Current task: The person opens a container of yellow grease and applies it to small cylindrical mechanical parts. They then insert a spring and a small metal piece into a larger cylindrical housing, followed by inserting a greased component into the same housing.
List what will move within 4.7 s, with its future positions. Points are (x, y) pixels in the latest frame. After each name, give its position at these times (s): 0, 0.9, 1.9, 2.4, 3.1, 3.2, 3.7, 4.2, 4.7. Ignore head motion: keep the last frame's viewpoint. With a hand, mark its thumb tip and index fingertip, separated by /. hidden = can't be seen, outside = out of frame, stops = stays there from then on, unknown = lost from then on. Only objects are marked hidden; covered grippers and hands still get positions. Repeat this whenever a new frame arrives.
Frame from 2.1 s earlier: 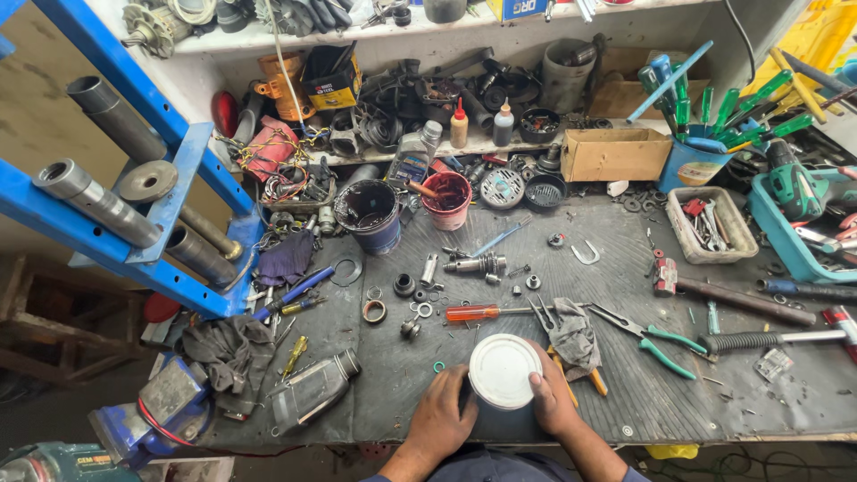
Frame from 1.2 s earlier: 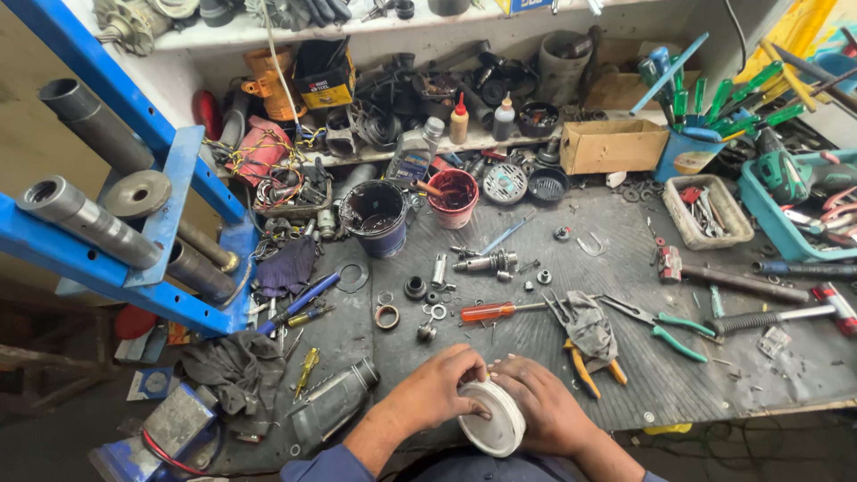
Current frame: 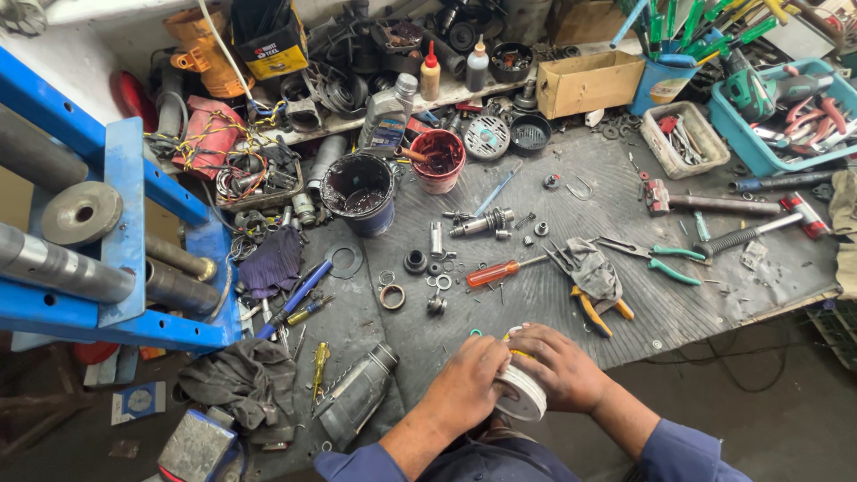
tub of yellow grease: (528, 380) (513, 375) (524, 362) (519, 331) (530, 313) (530, 313) (525, 330) (522, 325) (524, 320)
round white plastic lid: (520, 394) (500, 383) (510, 370) (521, 370) (513, 347) (524, 343) (600, 210) (602, 197) (602, 197)
left hand: (498, 383)/(500, 366) (490, 390)/(483, 354) (497, 362)/(498, 339) (514, 373)/(516, 362) (515, 363)/(525, 372) (529, 360)/(537, 368) (533, 379)/(489, 322) (525, 366)/(470, 315) (366, 401)/(329, 338)
right hand: (515, 395)/(508, 355) (499, 395)/(501, 347) (507, 384)/(506, 325) (506, 364)/(515, 297) (560, 320)/(540, 327) (564, 321)/(547, 334) (632, 209)/(620, 217) (629, 230)/(628, 214) (529, 373)/(550, 278)

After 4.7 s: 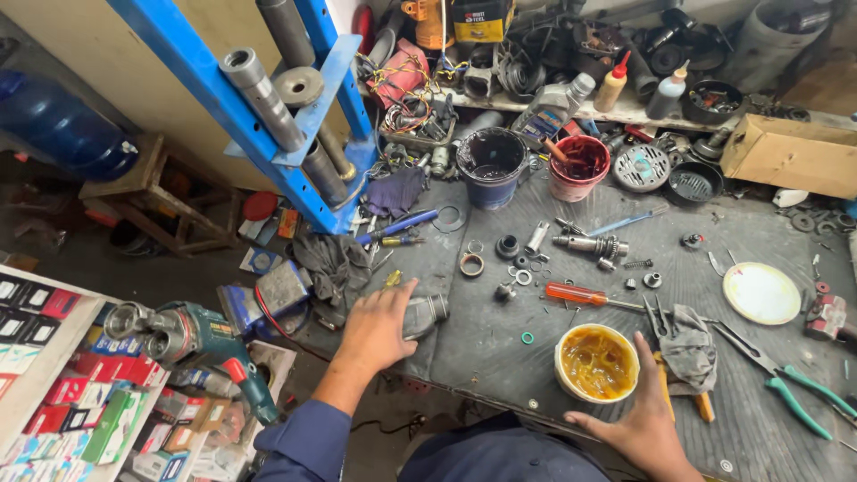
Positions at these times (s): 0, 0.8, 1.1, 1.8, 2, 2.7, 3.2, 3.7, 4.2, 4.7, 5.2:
tub of yellow grease: (596, 364) (438, 266) (409, 255) stops
large dark gray housing: (411, 319) (357, 348) (353, 347) (405, 324) (432, 325) (440, 321) (456, 322) (452, 328) (364, 317) (353, 276) (349, 286)
left hand: (415, 345)/(414, 276) (373, 377)/(339, 306) (369, 379)/(340, 308) (419, 349)/(388, 292) (416, 328)/(412, 302) (399, 308)/(415, 277) (447, 371)/(422, 273) (450, 356)/(430, 280) (377, 341)/(330, 294) (367, 306)/(315, 274) (358, 320)/(305, 285)
right hand: (573, 415)/(647, 337) (414, 293)/(465, 227) (387, 281)/(428, 209) (437, 377)/(449, 331) (454, 376)/(458, 335) (475, 342)/(475, 311) (488, 338)/(488, 315) (490, 353)/(487, 324) (504, 356)/(503, 320) (512, 380)/(509, 340) (490, 389)/(489, 353)

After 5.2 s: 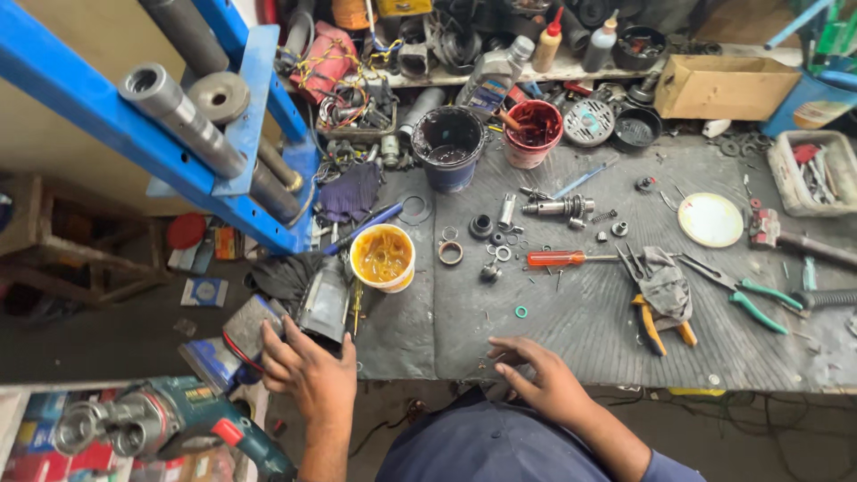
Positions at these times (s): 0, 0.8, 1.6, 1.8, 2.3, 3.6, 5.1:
small green O-ring: (521, 312) (524, 313) (535, 307) (538, 306) (545, 303) (565, 310) (589, 344)
small metal striker piece: (577, 224) (577, 224) (577, 224) (577, 224) (571, 228) (565, 314) (583, 349)
left hand: (348, 338)/(282, 318) (446, 384)/(443, 366) (535, 312)/(535, 305) (538, 302)/(541, 295) (542, 304)/(538, 297) (553, 313)/(557, 307) (582, 343)/(578, 321)
right hand: (500, 372)/(490, 337) (524, 333)/(528, 309) (541, 310)/(554, 308) (566, 266)/(581, 257) (568, 231)/(578, 215) (569, 318)/(569, 308) (601, 343)/(583, 350)

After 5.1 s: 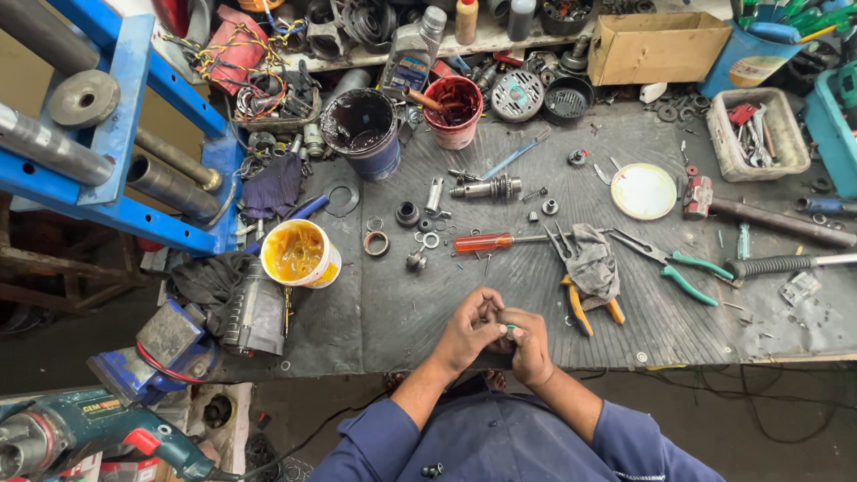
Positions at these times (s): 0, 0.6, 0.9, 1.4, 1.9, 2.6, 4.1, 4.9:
small green O-ring: (510, 328) (502, 316) (498, 308) (465, 306) (433, 304) hidden hidden hidden
small metal striker piece: (509, 332) (501, 320) (498, 309) (448, 308) (434, 304) (434, 304) hidden (430, 307)
hollow silver piston cylinder: (434, 194) (434, 194) (434, 194) (434, 194) (429, 197) (332, 215) (347, 250) (361, 255)
left hand: (506, 327)/(503, 305) (501, 336)/(504, 306) (497, 314)/(494, 296) (467, 305)/(464, 295) (422, 315)/(428, 296) (427, 315)/(424, 299) (431, 317)/(422, 305) (423, 324)/(422, 295)
right hand: (514, 328)/(505, 334) (512, 293)/(482, 310) (505, 287)/(485, 305) (489, 260)/(495, 258) (430, 188)/(409, 183) (335, 223)/(319, 207) (351, 259)/(330, 241) (362, 260)/(346, 242)

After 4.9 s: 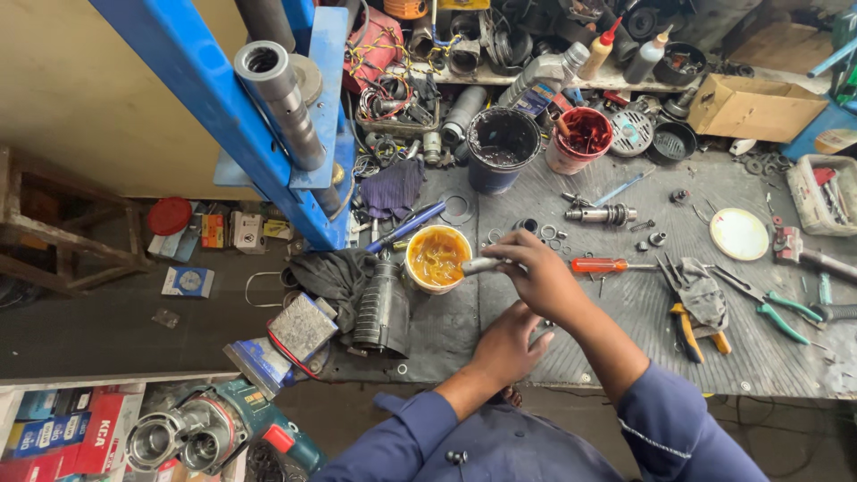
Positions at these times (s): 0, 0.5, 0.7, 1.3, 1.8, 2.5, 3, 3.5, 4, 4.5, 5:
small metal striker piece: (548, 323) (550, 322) (550, 322) (550, 322) (550, 322) (550, 322) (550, 322) (550, 322) (551, 318) (561, 336) (579, 342)
hollow silver piston cylinder: (482, 265) (490, 263) (500, 285) (557, 323) (627, 365) (636, 351) (642, 344) (617, 327) (621, 319) stops
left hand: (549, 339)/(548, 310) (451, 297)/(445, 263) (468, 316)/(464, 273) (573, 374)/(555, 327) (640, 416)/(623, 368) (656, 396)/(643, 327) (662, 376)/(667, 335) (576, 356)/(564, 305) (559, 326)/(533, 281) (482, 291)/(452, 259) (476, 287)/(447, 270)
right hand: (502, 271)/(486, 252) (504, 271)/(489, 252) (510, 289)/(497, 272) (573, 330)/(564, 307) (642, 356)/(619, 361) (661, 342)/(623, 346) (660, 328)/(640, 358) (628, 340)/(621, 323) (581, 344)/(569, 330) (575, 332)/(550, 328) (586, 353)/(570, 333)

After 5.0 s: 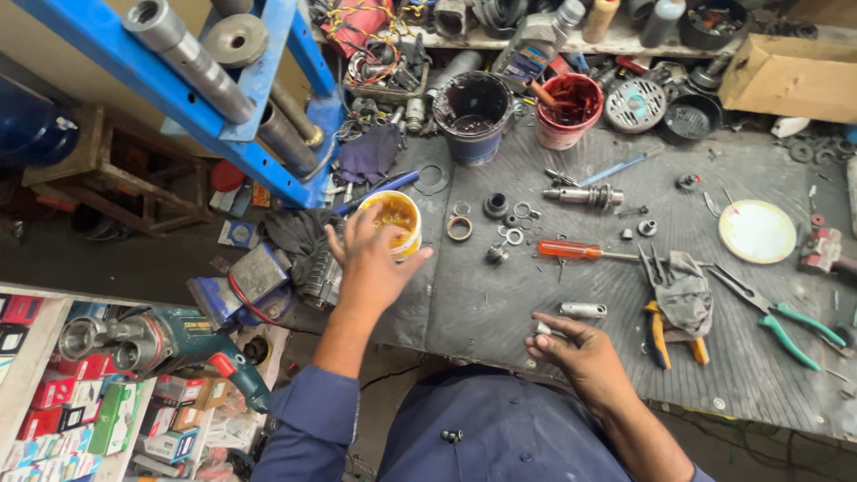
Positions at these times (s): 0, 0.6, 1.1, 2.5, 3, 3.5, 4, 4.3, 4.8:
small metal striker piece: (545, 329) (551, 335) (563, 329) (564, 333) (573, 357) (572, 348) (576, 344) (611, 342) (634, 355)
left hand: (427, 257)/(403, 237) (550, 405)/(553, 315) (548, 402)/(567, 332) (549, 396)/(556, 327) (550, 421)/(557, 339) (561, 396)/(565, 336) (566, 396)/(580, 351) (564, 362)/(560, 295) (572, 326)/(565, 269)
right hand: (542, 340)/(536, 319) (559, 348)/(558, 325) (573, 346)/(570, 322) (580, 344)/(572, 332) (577, 366)/(594, 360) (577, 364)/(591, 347) (585, 357)/(586, 341) (623, 353)/(619, 338) (650, 369)/(647, 355)

